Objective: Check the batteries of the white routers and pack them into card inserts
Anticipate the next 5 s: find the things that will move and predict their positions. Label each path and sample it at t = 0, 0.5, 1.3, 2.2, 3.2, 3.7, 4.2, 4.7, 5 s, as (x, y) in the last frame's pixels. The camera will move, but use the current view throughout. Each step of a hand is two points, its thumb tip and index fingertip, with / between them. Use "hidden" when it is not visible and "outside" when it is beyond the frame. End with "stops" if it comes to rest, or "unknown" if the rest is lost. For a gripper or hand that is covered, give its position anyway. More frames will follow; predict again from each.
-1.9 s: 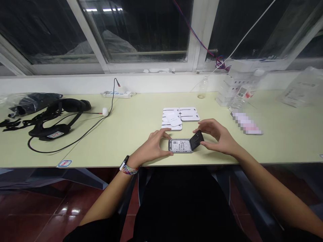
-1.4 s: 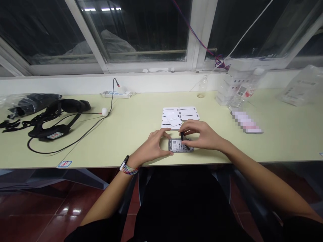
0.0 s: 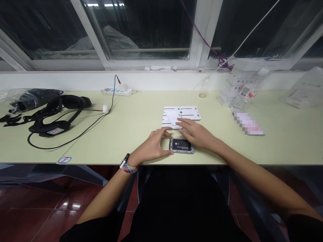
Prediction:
white router: (182, 147) (181, 146) (183, 146) (181, 146) (183, 141) (200, 136) (190, 106) (187, 103) (186, 103)
white router back cover: (174, 118) (173, 117) (182, 144) (182, 144) (183, 145) hidden hidden hidden hidden
left hand: (173, 152)/(174, 130) (173, 152)/(174, 131) (173, 153)/(173, 141) (174, 151)/(175, 143) (176, 146)/(181, 136) (171, 144)/(177, 135) stops
right hand: (180, 131)/(174, 124) (180, 119)/(175, 120) (187, 137)/(183, 139) (190, 152)/(181, 142) (192, 145)/(185, 138) (197, 142)/(194, 131) (188, 108)/(184, 105) (187, 103)/(184, 99) (184, 107)/(182, 106)

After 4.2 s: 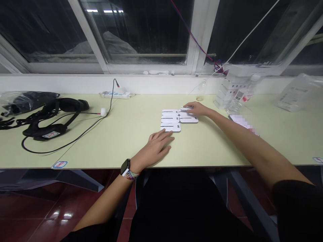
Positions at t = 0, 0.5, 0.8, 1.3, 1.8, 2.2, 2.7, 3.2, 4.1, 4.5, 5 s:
white router: (171, 127) (171, 127) (171, 127) (171, 127) (171, 127) (171, 127) (170, 139) stops
white router: (189, 118) (189, 118) (187, 119) (189, 125) (189, 127) (194, 126) stops
left hand: (170, 146)/(175, 139) (170, 146)/(176, 139) (169, 146)/(175, 139) (170, 146)/(176, 139) (170, 146)/(175, 139) (169, 146)/(175, 139) (167, 140)/(168, 135) (166, 143)/(169, 131) (165, 143)/(171, 136) (167, 144)/(173, 133) (167, 145)/(171, 132)
right hand: (186, 111)/(182, 108) (185, 106)/(182, 103) (182, 110)/(179, 109) (183, 114)/(181, 111) (184, 116)/(182, 113) (180, 118)/(176, 115) (175, 143)/(170, 144) (174, 133)/(168, 132) (181, 140)/(177, 143) (180, 140)/(175, 145) (178, 142)/(171, 140)

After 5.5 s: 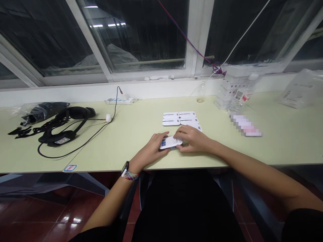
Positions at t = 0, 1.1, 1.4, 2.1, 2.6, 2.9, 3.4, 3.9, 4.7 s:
black battery: hidden (171, 142) (171, 142) (170, 142) (170, 144) (169, 145) (171, 144) (170, 142) (188, 140)
white router back cover: (171, 142) (193, 121) (192, 122) stops
left hand: (170, 149)/(171, 133) (169, 148)/(165, 128) (169, 148)/(166, 128) (163, 149)/(161, 126) stops
right hand: (178, 145)/(175, 142) (193, 120)/(191, 118) (193, 122)/(192, 122) (170, 141)/(168, 145) (165, 144)/(166, 143) (166, 143)/(167, 142) (164, 136)/(162, 138) (167, 148)/(163, 144) (199, 143)/(195, 139)

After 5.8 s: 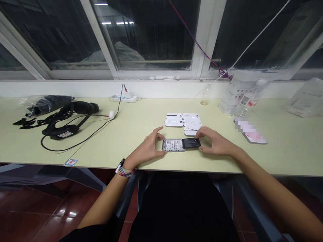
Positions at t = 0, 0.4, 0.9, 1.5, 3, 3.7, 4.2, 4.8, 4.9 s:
black battery: (191, 143) (192, 144) (186, 140) (176, 139) (174, 145) hidden hidden hidden hidden
white router back cover: (193, 122) (193, 122) (193, 122) (193, 122) (191, 133) (174, 143) (174, 144) (172, 142) (171, 141)
left hand: (165, 152)/(164, 128) (165, 152)/(165, 129) (165, 152)/(165, 129) (164, 152)/(165, 129) (165, 152)/(165, 130) (165, 153)/(166, 131) (166, 152)/(170, 142) (164, 150)/(165, 136) (164, 150)/(164, 136)
right hand: (202, 147)/(198, 141) (202, 147)/(198, 141) (192, 142)/(187, 132) (175, 144)/(170, 136) (192, 136)/(185, 132) (176, 142)/(176, 140) (180, 150)/(176, 144) (178, 151)/(173, 129) (176, 159)/(169, 137)

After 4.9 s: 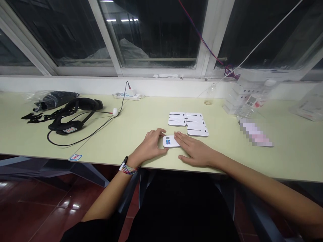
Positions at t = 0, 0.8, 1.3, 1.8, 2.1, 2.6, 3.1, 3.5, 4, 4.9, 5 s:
white router: (175, 142) (175, 141) (176, 140) (174, 142) (171, 131) (177, 110) (177, 109) (177, 112) stops
white router: (177, 121) (177, 121) (177, 121) (177, 121) (177, 121) (177, 121) (175, 121) (175, 126) (176, 128) stops
left hand: (167, 148)/(167, 135) (164, 142)/(174, 136) (169, 144)/(173, 139) (164, 139)/(167, 133) (158, 138)/(163, 130) (160, 141)/(165, 132) stops
right hand: (179, 158)/(172, 136) (183, 143)/(174, 137) (182, 142)/(175, 138) (177, 150)/(172, 142) (173, 135)/(169, 130) (178, 112)/(175, 109) (170, 113)/(170, 113) (169, 117)/(170, 115) (170, 120)/(169, 118) (171, 119)/(170, 118) (172, 126)/(169, 125)

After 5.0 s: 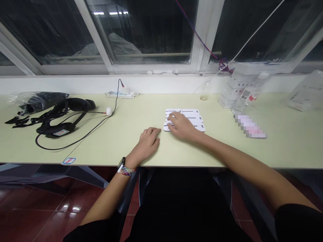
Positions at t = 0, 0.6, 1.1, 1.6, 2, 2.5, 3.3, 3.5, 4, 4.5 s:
white router: (173, 126) (169, 138) (166, 137) stops
white router back cover: hidden (170, 139) (166, 137) (166, 139) (165, 139) (166, 139) (167, 138) (167, 138) (193, 114) (189, 115)
left hand: (157, 138)/(163, 131) (165, 141)/(168, 132) (164, 140)/(166, 133) (166, 144)/(169, 133) (167, 145)/(170, 132) (167, 145)/(170, 131) (165, 146)/(168, 128) (166, 146)/(167, 128) (163, 146)/(162, 126) (159, 145)/(157, 125)
right hand: (168, 124)/(165, 122) (173, 136)/(166, 135) (178, 140)/(172, 140) (177, 143)/(176, 144) unknown

